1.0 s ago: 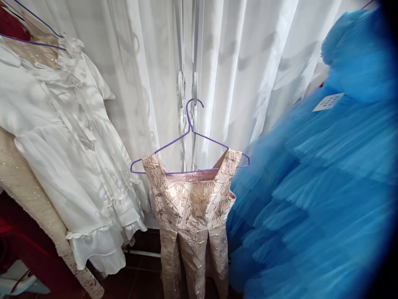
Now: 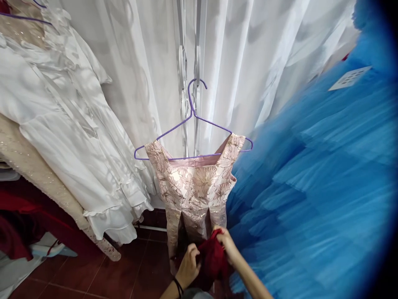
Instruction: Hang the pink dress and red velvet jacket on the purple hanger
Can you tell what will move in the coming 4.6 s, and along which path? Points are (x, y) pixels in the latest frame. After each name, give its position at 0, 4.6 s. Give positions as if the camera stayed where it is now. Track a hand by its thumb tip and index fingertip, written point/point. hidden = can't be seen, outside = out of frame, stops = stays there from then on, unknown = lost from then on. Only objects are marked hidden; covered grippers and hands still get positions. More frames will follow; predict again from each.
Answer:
red velvet jacket: (210, 259) (195, 156)
left hand: (202, 262)/(204, 254) (151, 152)/(147, 157)
right hand: (217, 242)/(218, 240) (276, 108)/(267, 100)

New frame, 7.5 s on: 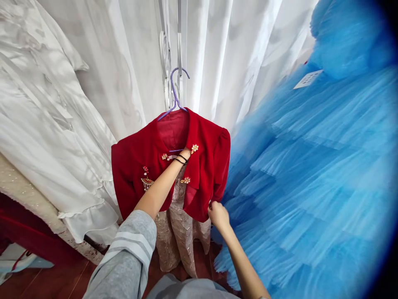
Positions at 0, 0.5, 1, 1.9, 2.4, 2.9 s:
red velvet jacket: (174, 162) (173, 160) (182, 161) (178, 166) (183, 160) (181, 161)
right hand: (205, 202)/(205, 206) (198, 183)/(193, 173) (196, 188)/(203, 171) (196, 184)/(197, 199) (158, 176)/(155, 172) (210, 192)/(210, 193)

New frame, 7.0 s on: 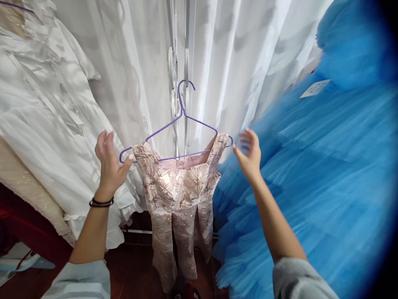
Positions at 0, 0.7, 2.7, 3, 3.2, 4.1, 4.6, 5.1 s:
pink brocade dress: (182, 206) (183, 215) (178, 213) (168, 215) (160, 206) (201, 195) (216, 200) (206, 198)
left hand: (134, 156)/(120, 137) (140, 177)/(137, 173) (119, 175)/(118, 172) (116, 155)/(113, 148) (138, 138)/(134, 134) (140, 143)/(139, 145) (146, 147)/(145, 150) (143, 147)/(144, 150)
right hand: (225, 149)/(230, 137) (213, 155)/(221, 162) (212, 188)/(209, 186) (206, 186)/(208, 187) unknown

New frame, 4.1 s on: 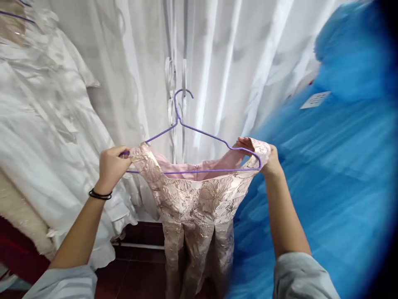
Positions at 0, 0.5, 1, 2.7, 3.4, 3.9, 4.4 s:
pink brocade dress: (198, 218) (214, 225) (203, 218) (186, 211) stops
red velvet jacket: hidden hidden hidden hidden hidden (187, 258) (195, 251)
left hand: (133, 154)/(132, 156) (139, 158)/(139, 161) (137, 158)/(137, 161) unknown
right hand: (249, 146)/(244, 141) (273, 144)/(263, 139) unknown

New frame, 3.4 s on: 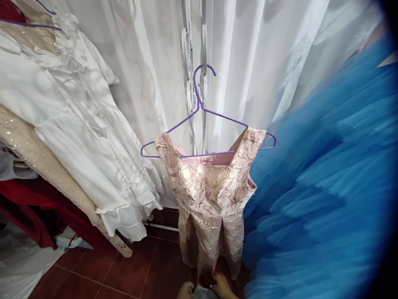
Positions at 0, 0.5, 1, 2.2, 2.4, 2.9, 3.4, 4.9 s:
red velvet jacket: hidden (213, 249) (222, 244) (145, 265) (87, 237) (134, 154) (176, 165) (175, 173)

